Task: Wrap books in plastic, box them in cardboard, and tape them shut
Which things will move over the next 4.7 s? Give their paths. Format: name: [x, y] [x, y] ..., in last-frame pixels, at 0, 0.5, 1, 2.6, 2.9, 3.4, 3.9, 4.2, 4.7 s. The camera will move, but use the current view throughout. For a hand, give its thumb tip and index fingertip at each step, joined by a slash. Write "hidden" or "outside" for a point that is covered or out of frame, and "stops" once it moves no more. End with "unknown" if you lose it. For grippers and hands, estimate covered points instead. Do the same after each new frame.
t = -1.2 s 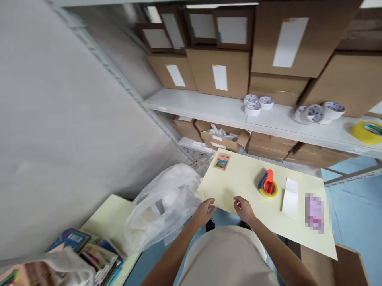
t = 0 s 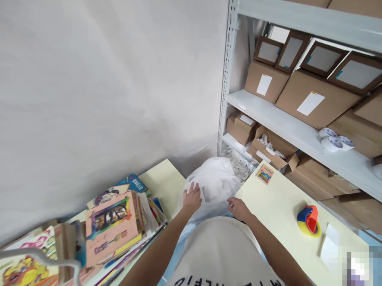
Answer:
translucent white wrapping sheet: hidden [214, 186] [221, 176] [248, 188] [245, 189] [244, 194] [244, 193] stops
left hand: [199, 199]/[203, 193] [204, 186]/[211, 185] [194, 177]/[200, 171] [237, 157]/[231, 150] [262, 197]/[263, 193] [256, 213]/[255, 195] [257, 212]/[252, 193] [261, 195]/[254, 182] [261, 176]/[259, 175]
right hand: [229, 207]/[225, 203] [221, 189]/[218, 183] [247, 173]/[244, 168] [295, 222]/[294, 219] [294, 221]/[291, 213] [274, 225]/[280, 212] [276, 223]/[281, 210] [270, 201]/[274, 193] [267, 178]/[266, 178]

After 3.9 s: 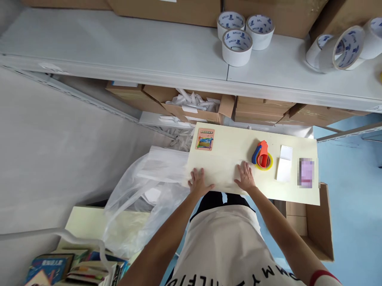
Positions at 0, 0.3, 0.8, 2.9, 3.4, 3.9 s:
small pink picture book: [205, 139] [205, 139] [204, 140] [238, 173] [248, 178] [233, 185]
translucent white wrapping sheet: [199, 170] [197, 167] [198, 168] [198, 168] [206, 166] [203, 167]
left hand: [213, 184]/[202, 168] [207, 168]/[197, 158] [200, 148]/[199, 147] [234, 189]/[237, 178] [248, 194]/[251, 188] [232, 177]/[238, 183]
right hand: [235, 179]/[237, 165] [220, 168]/[223, 155] [205, 147]/[208, 145] [243, 180]/[244, 177] [252, 186]/[253, 184] [234, 184]/[232, 180]

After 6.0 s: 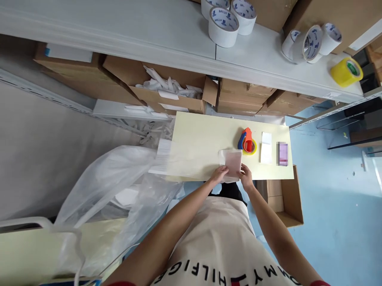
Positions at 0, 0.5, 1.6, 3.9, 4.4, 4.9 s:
small pink picture book: [233, 164] [220, 160] [226, 158] [208, 160] [204, 151] [185, 131]
translucent white wrapping sheet: [204, 163] [197, 161] [206, 158] [208, 162] [204, 153] [185, 132]
right hand: [236, 172]/[237, 164] [215, 171]/[218, 164] [221, 172]/[225, 166] [217, 173]/[218, 166] [212, 173]/[210, 163] [194, 151]/[195, 142]

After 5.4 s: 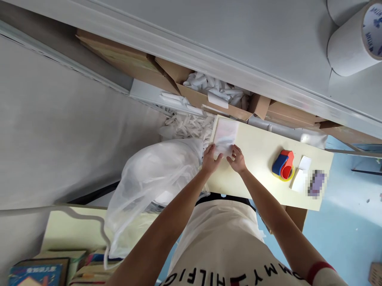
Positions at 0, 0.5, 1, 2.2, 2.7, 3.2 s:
left hand: [221, 153]/[216, 145] [224, 162]/[214, 152] unknown
right hand: [227, 157]/[230, 144] [230, 179]/[231, 162] [243, 198]/[241, 189] outside outside outside

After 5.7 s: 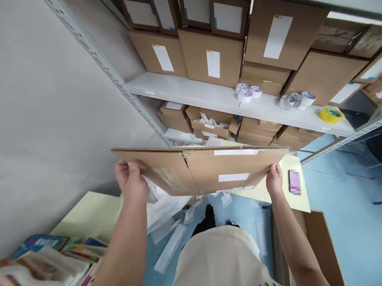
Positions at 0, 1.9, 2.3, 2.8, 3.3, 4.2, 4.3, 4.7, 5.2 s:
orange and blue tape dispenser: hidden [256, 163] [256, 163] [256, 163] [256, 163] [255, 163] [257, 163] [256, 163] [260, 132]
brown cardboard box with white labels: [202, 168] [207, 147] [209, 150] [209, 150] [209, 153] [206, 147] [206, 147] [207, 149] [214, 151]
left hand: [131, 163]/[129, 165] [155, 157]/[172, 145] [177, 170]/[181, 151] [176, 152]/[161, 146] [175, 157]/[158, 153] [219, 153]/[205, 133] [220, 156]/[207, 135] [217, 161]/[208, 138] [218, 160]/[217, 145]
right hand: [273, 166]/[268, 168] [240, 154]/[243, 138] [240, 155]/[236, 146] [242, 140]/[242, 132] [234, 138]/[228, 133] [252, 158]/[253, 157] [248, 164]/[249, 161] [247, 165]/[249, 160] [256, 142]/[257, 136]

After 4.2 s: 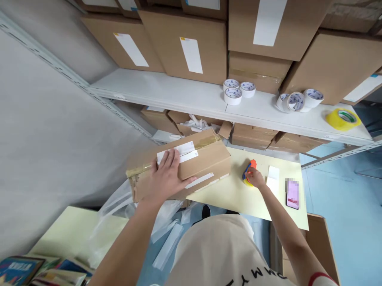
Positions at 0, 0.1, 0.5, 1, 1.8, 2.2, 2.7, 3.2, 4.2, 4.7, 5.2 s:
orange and blue tape dispenser: [249, 172] [252, 171] [252, 170] [251, 143] [273, 166] [298, 181] [296, 175] [300, 162] [239, 169] [239, 172] [242, 171]
brown cardboard box with white labels: [181, 167] [182, 166] [185, 168] [192, 173] [204, 182] [226, 184] [228, 176] [227, 178] [226, 196] [229, 196] [229, 196]
left hand: [197, 176]/[180, 149] [198, 179]/[183, 151] [195, 184]/[184, 155] [192, 188]/[194, 165] [167, 171]/[170, 165] [193, 172]/[193, 165] [197, 166]/[198, 160] [194, 169]/[196, 161] [207, 166]/[208, 159] [214, 168]/[212, 171] [217, 169]/[214, 171]
right hand: [245, 169]/[246, 167] [240, 174]/[243, 169] [240, 175]/[243, 167] [244, 159]/[247, 150] [251, 177]/[263, 169] [275, 190]/[290, 186] [271, 180]/[288, 177] [282, 175]/[293, 176] [235, 168]/[236, 166] [239, 169]/[239, 166] [244, 168]/[241, 165]

